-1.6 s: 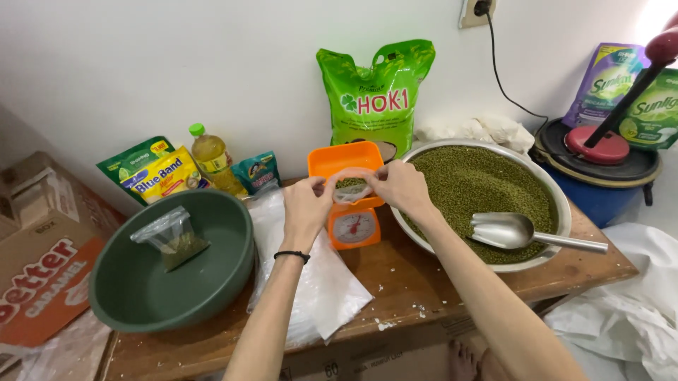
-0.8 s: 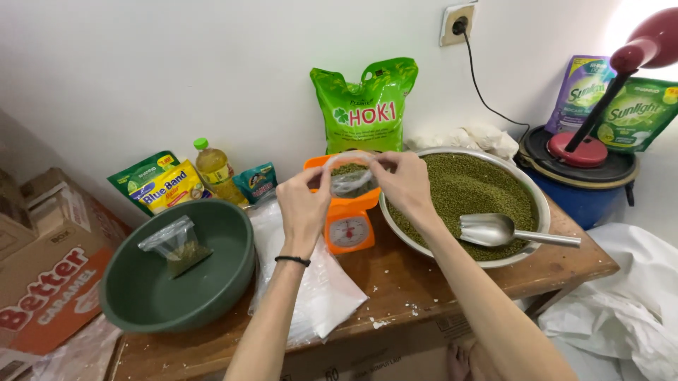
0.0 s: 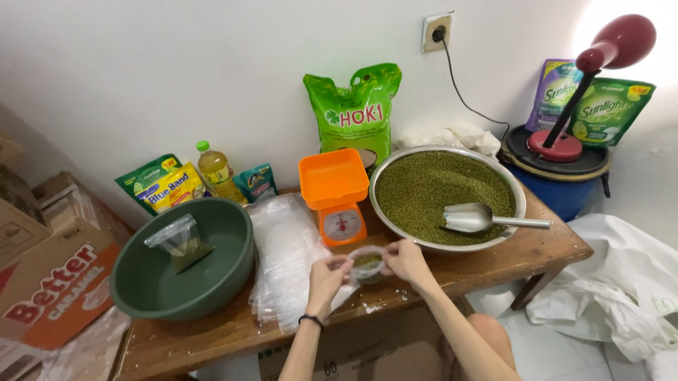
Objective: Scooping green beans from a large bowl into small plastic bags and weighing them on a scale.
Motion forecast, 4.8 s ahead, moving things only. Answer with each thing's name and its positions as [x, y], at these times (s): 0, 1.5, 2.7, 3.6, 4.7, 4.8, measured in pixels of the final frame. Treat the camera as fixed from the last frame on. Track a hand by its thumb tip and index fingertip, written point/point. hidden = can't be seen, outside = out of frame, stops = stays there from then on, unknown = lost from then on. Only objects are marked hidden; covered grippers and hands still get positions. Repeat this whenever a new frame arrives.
small clear plastic bag of green beans: [367, 265] [375, 276] [379, 275] stops
right hand: [383, 255]/[382, 252] [390, 268]/[393, 267] [393, 258]/[395, 257] [392, 259]/[396, 257] [394, 254]/[392, 252] [393, 254]/[392, 250]

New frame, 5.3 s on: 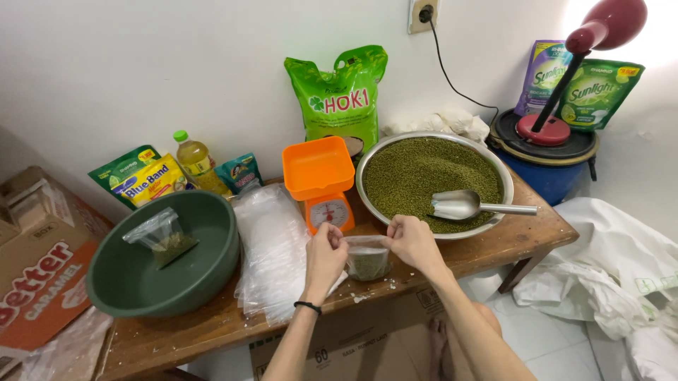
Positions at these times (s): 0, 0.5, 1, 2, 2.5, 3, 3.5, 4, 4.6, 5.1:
left hand: [344, 245]/[341, 241] [341, 238]/[339, 237] [344, 240]/[344, 240] [344, 232]/[342, 231] [346, 233]/[343, 234] [344, 232]/[343, 228] [338, 231]/[341, 228] [341, 240]/[337, 242] [344, 233]/[345, 214] [345, 232]/[343, 226]
right hand: [382, 245]/[386, 242] [385, 238]/[383, 236] [380, 235]/[381, 230] [382, 230]/[386, 228] [380, 236]/[390, 236] [384, 229]/[387, 223] [388, 229]/[384, 223] [397, 225]/[384, 229] [395, 225]/[392, 207] [378, 258]/[377, 242]

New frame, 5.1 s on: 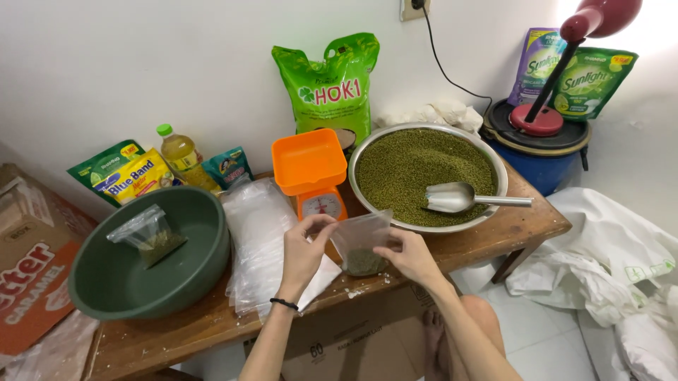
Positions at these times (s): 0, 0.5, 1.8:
left hand: [338, 226]/[337, 220] [365, 264]/[358, 257] [358, 253]/[357, 255]

